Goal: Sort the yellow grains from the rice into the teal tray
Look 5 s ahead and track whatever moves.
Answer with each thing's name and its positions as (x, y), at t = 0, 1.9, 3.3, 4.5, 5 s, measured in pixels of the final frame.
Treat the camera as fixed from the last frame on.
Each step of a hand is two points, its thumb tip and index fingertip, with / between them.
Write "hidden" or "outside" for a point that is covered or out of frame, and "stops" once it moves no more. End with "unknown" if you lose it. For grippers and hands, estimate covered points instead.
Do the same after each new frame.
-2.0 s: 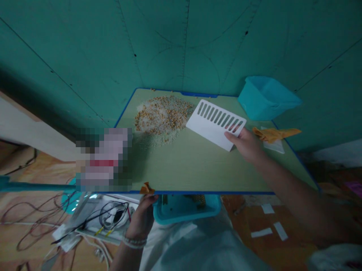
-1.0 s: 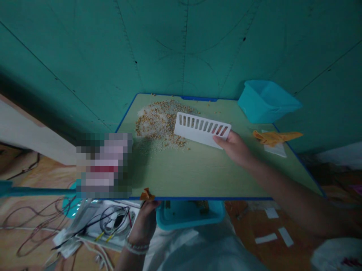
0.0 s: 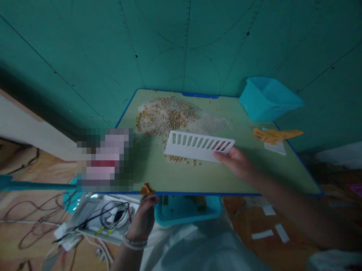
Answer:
white slotted scraper: (199, 148) (217, 174) (187, 163) (189, 174) (188, 162)
shallow teal tray: (188, 209) (188, 207) (183, 207) (184, 207) (179, 207)
left hand: (159, 196)/(161, 188) (159, 195)/(160, 186) (156, 197)/(159, 196) (154, 196)/(155, 195) (149, 197)/(154, 193)
right hand: (212, 152)/(209, 149) (234, 179)/(226, 174) (205, 166)/(201, 161) (208, 176)/(203, 171) (206, 168)/(202, 161)

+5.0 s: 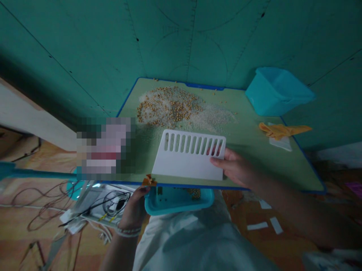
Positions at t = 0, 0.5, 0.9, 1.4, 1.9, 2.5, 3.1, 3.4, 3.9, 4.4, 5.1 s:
white slotted scraper: (191, 154) (187, 161) (204, 144) (187, 162) (202, 138) (221, 115) (204, 117) (210, 118) (207, 126) (202, 140) (211, 155)
shallow teal tray: (179, 199) (176, 199) (178, 198) (179, 198) (179, 199) (182, 200) (181, 200) (182, 199) (184, 200) (187, 201) (194, 202)
yellow grains mixed with rice: (170, 108) (170, 108) (170, 108) (170, 108) (170, 108) (170, 108) (162, 107) (164, 106) (165, 106) (169, 106) (169, 107)
left hand: (150, 188)/(155, 184) (146, 188)/(148, 187) (149, 188)/(151, 188) (152, 187)/(153, 180) (153, 188)/(153, 183) (156, 187)/(156, 177) (154, 188)/(155, 177) (155, 187)/(156, 178) (156, 187)/(156, 177) (159, 187)/(159, 178) (164, 188)/(165, 174)
right hand: (209, 161)/(205, 154) (206, 164)/(200, 159) (220, 153)/(216, 147) (206, 169)/(199, 164) (213, 149)/(209, 144) (229, 124)/(228, 121) (217, 127)/(213, 123) (222, 129)/(218, 125) (219, 136)/(216, 133) (216, 147)/(212, 144) (227, 161)/(222, 158)

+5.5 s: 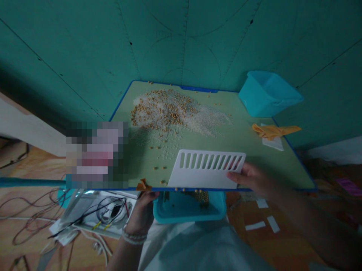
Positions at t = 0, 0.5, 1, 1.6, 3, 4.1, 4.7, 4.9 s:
white slotted scraper: (206, 169) (206, 148) (200, 138) (198, 125) (177, 146) (185, 171) (191, 125) (193, 123)
shallow teal tray: (189, 205) (183, 205) (178, 204) (177, 204) (176, 204) (178, 204) (175, 204) (174, 205)
left hand: (160, 192)/(162, 184) (153, 192)/(155, 187) (149, 195)/(150, 193) (148, 195)/(150, 193) (147, 195)/(148, 193) (148, 193)/(151, 192) (146, 195)/(148, 194) (145, 196)/(147, 195)
right hand: (225, 175)/(219, 172) (222, 157)/(217, 153) (213, 146)/(212, 142) (209, 135)/(208, 132) (194, 151)/(192, 146) (206, 172)/(202, 168) (203, 133)/(202, 129) (204, 132)/(204, 128)

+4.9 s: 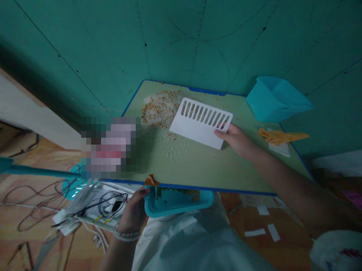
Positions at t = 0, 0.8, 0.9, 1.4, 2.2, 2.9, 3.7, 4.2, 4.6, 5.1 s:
white slotted scraper: (201, 123) (190, 128) (190, 128) (186, 133) (187, 129) (185, 133) (171, 149) (172, 156) (180, 163) (226, 155)
shallow teal tray: (179, 201) (179, 201) (179, 200) (179, 201) (180, 201) (179, 201) (169, 200) (169, 201) (172, 202) (184, 201)
left hand: (152, 190)/(154, 190) (152, 190)/(155, 190) (153, 190)/(154, 190) (152, 189)/(156, 189) (152, 189)/(154, 190) (151, 190)/(153, 190) (141, 190)/(143, 189) (139, 192)/(139, 191) (143, 191)/(146, 187) (155, 188)/(159, 186)
right hand: (212, 132)/(212, 129) (204, 135)/(203, 132) (204, 136)/(203, 133) (201, 139)/(200, 136) (200, 137)/(200, 133) (200, 141)/(199, 138) (189, 153)/(186, 149) (191, 160)/(187, 156) (201, 165)/(196, 161) (243, 161)/(236, 157)

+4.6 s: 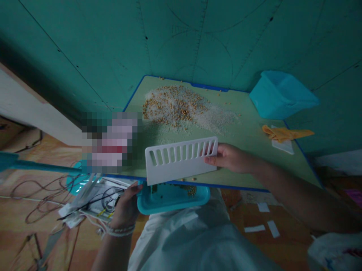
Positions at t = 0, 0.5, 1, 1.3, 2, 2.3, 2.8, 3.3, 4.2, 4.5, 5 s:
white slotted scraper: (182, 160) (228, 152) (238, 169) (237, 156) (229, 156) (227, 160) (202, 156) (199, 164) (192, 142) (219, 135) (217, 115)
shallow teal tray: (174, 197) (185, 196) (199, 197) (194, 197) (191, 197) (187, 194) (179, 195) (177, 196) (176, 196) (179, 195) (181, 197)
left hand: (144, 186)/(147, 183) (157, 184)/(160, 182) (170, 183)/(168, 175) (165, 183)/(165, 175) (163, 183)/(164, 174) (161, 182)/(162, 173) (153, 184)/(155, 185) (149, 185)/(149, 188) (150, 182)/(152, 174) (152, 182)/(152, 174) (154, 182)/(156, 177)
right hand: (203, 161)/(198, 158) (245, 158)/(238, 154) (255, 176)/(248, 173) (253, 166)/(246, 161) (246, 164)/(239, 161) (244, 167)/(236, 163) (220, 163)/(214, 160) (219, 168)/(213, 164) (203, 158)/(198, 156) (226, 150)/(222, 146) (227, 125)/(224, 121)

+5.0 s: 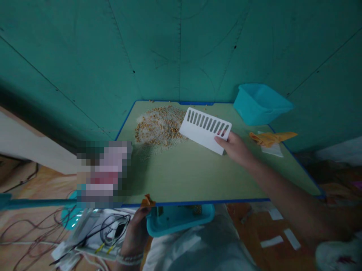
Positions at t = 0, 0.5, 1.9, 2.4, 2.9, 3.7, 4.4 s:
white slotted scraper: (205, 130) (193, 134) (216, 127) (239, 141) (232, 155) (222, 159) (201, 138)
shallow teal tray: (180, 219) (181, 217) (201, 216) (198, 216) (200, 217) (194, 217) (186, 218)
left hand: (151, 207)/(154, 200) (151, 207)/(151, 197) (171, 204)/(167, 198) (169, 204)/(164, 193) (171, 204)/(169, 195) (166, 206)/(164, 191) (157, 210)/(160, 202)
right hand: (215, 138)/(213, 135) (205, 141)/(203, 140) (231, 133)/(227, 128) (254, 146)/(249, 139) (248, 161)/(244, 157) (239, 166)/(234, 158) (214, 140)/(212, 132)

